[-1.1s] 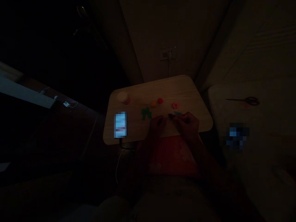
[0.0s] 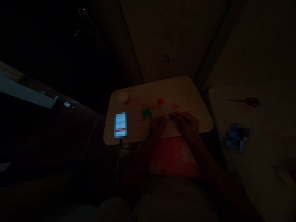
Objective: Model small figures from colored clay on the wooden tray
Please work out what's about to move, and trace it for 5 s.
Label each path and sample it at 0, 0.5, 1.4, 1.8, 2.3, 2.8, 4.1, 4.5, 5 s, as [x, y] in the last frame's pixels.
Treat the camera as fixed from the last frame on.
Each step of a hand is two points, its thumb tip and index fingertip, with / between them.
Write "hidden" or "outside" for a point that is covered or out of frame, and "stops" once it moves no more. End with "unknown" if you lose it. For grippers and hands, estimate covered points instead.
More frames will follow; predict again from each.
right hand: [178, 117]/[176, 113] [175, 119]/[180, 120] [177, 117]/[177, 113] [178, 117]/[177, 114] [178, 116]/[177, 111] [176, 117]/[176, 114] [177, 117]/[176, 118] [179, 115]/[176, 113] [178, 116]/[177, 119]

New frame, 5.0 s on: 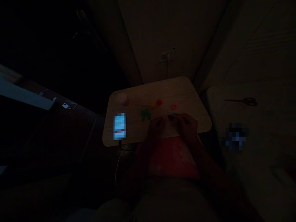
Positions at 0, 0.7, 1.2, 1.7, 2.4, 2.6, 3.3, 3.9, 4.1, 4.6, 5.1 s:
left hand: [166, 120]/[162, 126] [166, 120]/[163, 126] [166, 119]/[162, 127] [166, 119]/[162, 126] [165, 118]/[164, 120] [165, 119]/[164, 118] [162, 123]/[165, 121] stops
right hand: [177, 117]/[176, 120] [177, 117]/[174, 115] [178, 116]/[179, 125] [179, 115]/[178, 118] [174, 118]/[175, 117] [175, 118]/[175, 116] [173, 119]/[173, 117] [176, 117]/[174, 116] [177, 117]/[174, 115] [178, 116]/[175, 121] [175, 117]/[175, 113]

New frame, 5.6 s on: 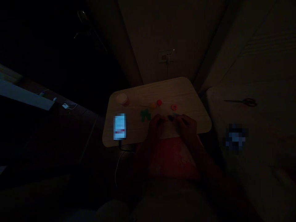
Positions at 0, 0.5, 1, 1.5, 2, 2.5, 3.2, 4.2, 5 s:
left hand: [162, 123]/[165, 122] [163, 124]/[165, 122] [166, 124]/[167, 122] [169, 122]/[169, 121] [165, 119]/[167, 118] [165, 119]/[166, 117] [164, 120]/[164, 118] [166, 120]/[164, 119] [163, 117]/[162, 115]
right hand: [176, 118]/[174, 120] [172, 120]/[174, 118] [174, 119]/[174, 113] [174, 119]/[174, 115] [170, 120]/[171, 112] [171, 120]/[172, 113] [171, 120]/[169, 117] stops

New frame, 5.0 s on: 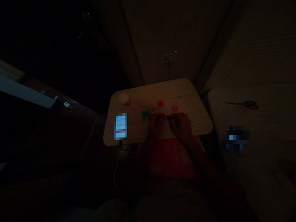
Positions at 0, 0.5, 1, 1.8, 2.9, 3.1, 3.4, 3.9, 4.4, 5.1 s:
left hand: [164, 117]/[163, 116] [169, 120]/[168, 126] [170, 121]/[169, 126] [170, 123]/[166, 128] [168, 121]/[166, 127] [168, 121]/[166, 127] [168, 121]/[166, 127] [169, 122]/[170, 124] [166, 123]/[170, 123] [165, 126]/[168, 125]
right hand: [171, 121]/[171, 117] [168, 125]/[167, 121] [168, 126]/[167, 126] [176, 120]/[175, 120] [174, 121]/[170, 119] [172, 122]/[171, 122] [180, 119]/[178, 124] [172, 122]/[171, 122] [176, 120]/[172, 116] [174, 122]/[170, 122]

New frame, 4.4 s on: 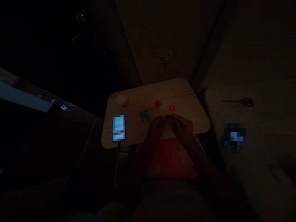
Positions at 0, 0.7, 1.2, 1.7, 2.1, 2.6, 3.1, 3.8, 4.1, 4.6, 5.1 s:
left hand: [165, 124]/[168, 123] [163, 126]/[166, 125] [164, 126]/[166, 125] [163, 126]/[166, 126] [169, 125]/[168, 122] [171, 126]/[171, 123] [171, 125]/[164, 127] [166, 122]/[167, 120] stops
right hand: [174, 120]/[169, 116] [172, 121]/[168, 122] [171, 121]/[170, 118] [171, 121]/[170, 121] [168, 123]/[170, 125] [169, 123]/[169, 127] [173, 122]/[171, 125] [169, 124]/[167, 119] [167, 126]/[165, 121] [166, 127]/[165, 122] [166, 126]/[165, 124]

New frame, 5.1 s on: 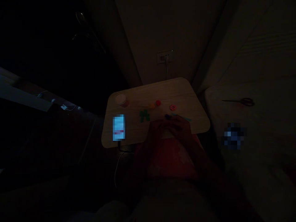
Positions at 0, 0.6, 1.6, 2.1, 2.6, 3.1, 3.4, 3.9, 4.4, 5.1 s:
small pink clay piece: [166, 125] [166, 125] [167, 122] [160, 117] stops
left hand: [167, 121]/[169, 128] [166, 120]/[164, 130] [169, 123]/[170, 120] [160, 118]/[160, 117] [160, 118]/[160, 118] stops
right hand: [166, 126]/[165, 124] [167, 124]/[168, 123] [170, 123]/[166, 121] [173, 120]/[172, 118] [175, 119]/[176, 124] [175, 119]/[171, 116] [170, 122]/[172, 121] [175, 118]/[170, 119] [174, 119]/[171, 118] [174, 119]/[172, 124]

